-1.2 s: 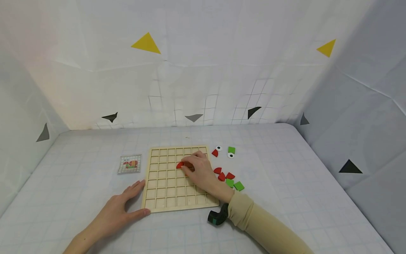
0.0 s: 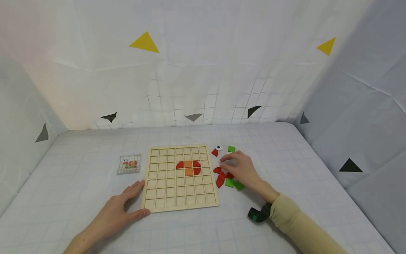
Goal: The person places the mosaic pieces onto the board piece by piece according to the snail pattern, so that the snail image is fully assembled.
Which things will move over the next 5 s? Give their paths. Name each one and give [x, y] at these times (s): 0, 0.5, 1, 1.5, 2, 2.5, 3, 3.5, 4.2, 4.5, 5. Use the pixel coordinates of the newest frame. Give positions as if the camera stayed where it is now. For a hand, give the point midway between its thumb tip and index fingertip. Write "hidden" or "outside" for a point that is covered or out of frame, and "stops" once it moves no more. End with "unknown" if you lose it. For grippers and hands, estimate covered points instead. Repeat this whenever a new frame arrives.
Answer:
red quarter-circle mosaic piece: [218, 171] [218, 171] [217, 171] [216, 170] [216, 169] [204, 168] [194, 171] [186, 172] [180, 172] stops
right hand: [224, 163] [224, 170] [220, 171] [220, 171] [222, 170] [210, 169] [199, 172] [191, 172] [185, 172] stops

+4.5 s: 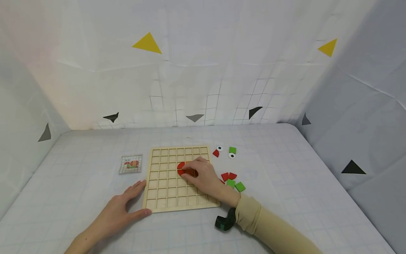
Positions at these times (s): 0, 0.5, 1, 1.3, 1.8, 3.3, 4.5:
right hand: [186, 172] [186, 172] [187, 172] [189, 169] [219, 163] [219, 157] [220, 161]

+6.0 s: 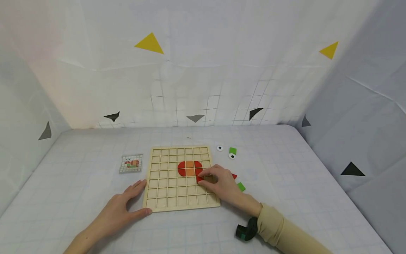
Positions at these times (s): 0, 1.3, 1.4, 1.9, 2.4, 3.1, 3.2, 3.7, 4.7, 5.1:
green square mosaic piece: [233, 151] [233, 151] [233, 151] [233, 151] [233, 151] [233, 151] [233, 151] [234, 150] [205, 168] [195, 174]
right hand: [203, 181] [206, 178] [211, 175] [240, 155] [240, 152] [240, 152] [240, 152] [241, 151] [212, 169] [202, 175]

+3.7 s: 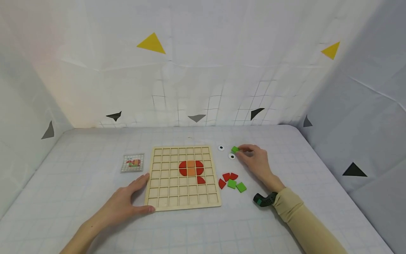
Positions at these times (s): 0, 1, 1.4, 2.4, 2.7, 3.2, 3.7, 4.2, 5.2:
green square mosaic piece: [235, 150] [206, 168] [196, 173] [192, 180] stops
right hand: [242, 151] [213, 168] [203, 175] [199, 180] [199, 180] [199, 181] [214, 170] [235, 177] [239, 183]

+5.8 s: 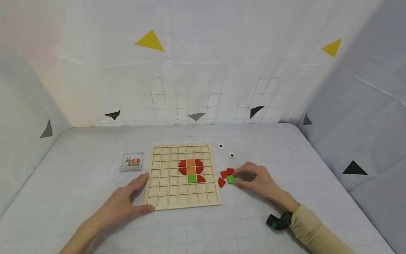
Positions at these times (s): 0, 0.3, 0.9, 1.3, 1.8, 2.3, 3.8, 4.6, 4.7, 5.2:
green square mosaic piece: [232, 180] [231, 175] [206, 177] [192, 180] [183, 179] stops
right hand: [239, 180] [238, 176] [213, 177] [198, 180] [190, 179] [189, 180] [215, 167] [230, 173] stops

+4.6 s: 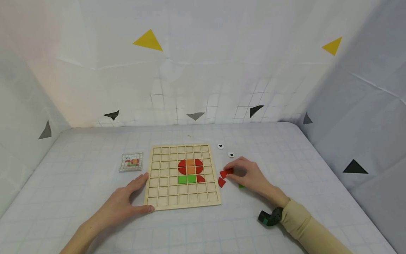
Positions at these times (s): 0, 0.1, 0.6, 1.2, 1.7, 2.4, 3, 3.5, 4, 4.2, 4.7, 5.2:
red quarter-circle mosaic piece: [223, 174] [223, 174] [220, 174] [220, 174] [220, 173] [193, 177] [175, 180] stops
right hand: [230, 173] [230, 174] [228, 174] [226, 174] [227, 174] [198, 177] [180, 180] [178, 182] [179, 181] [179, 181] [186, 177] [230, 174]

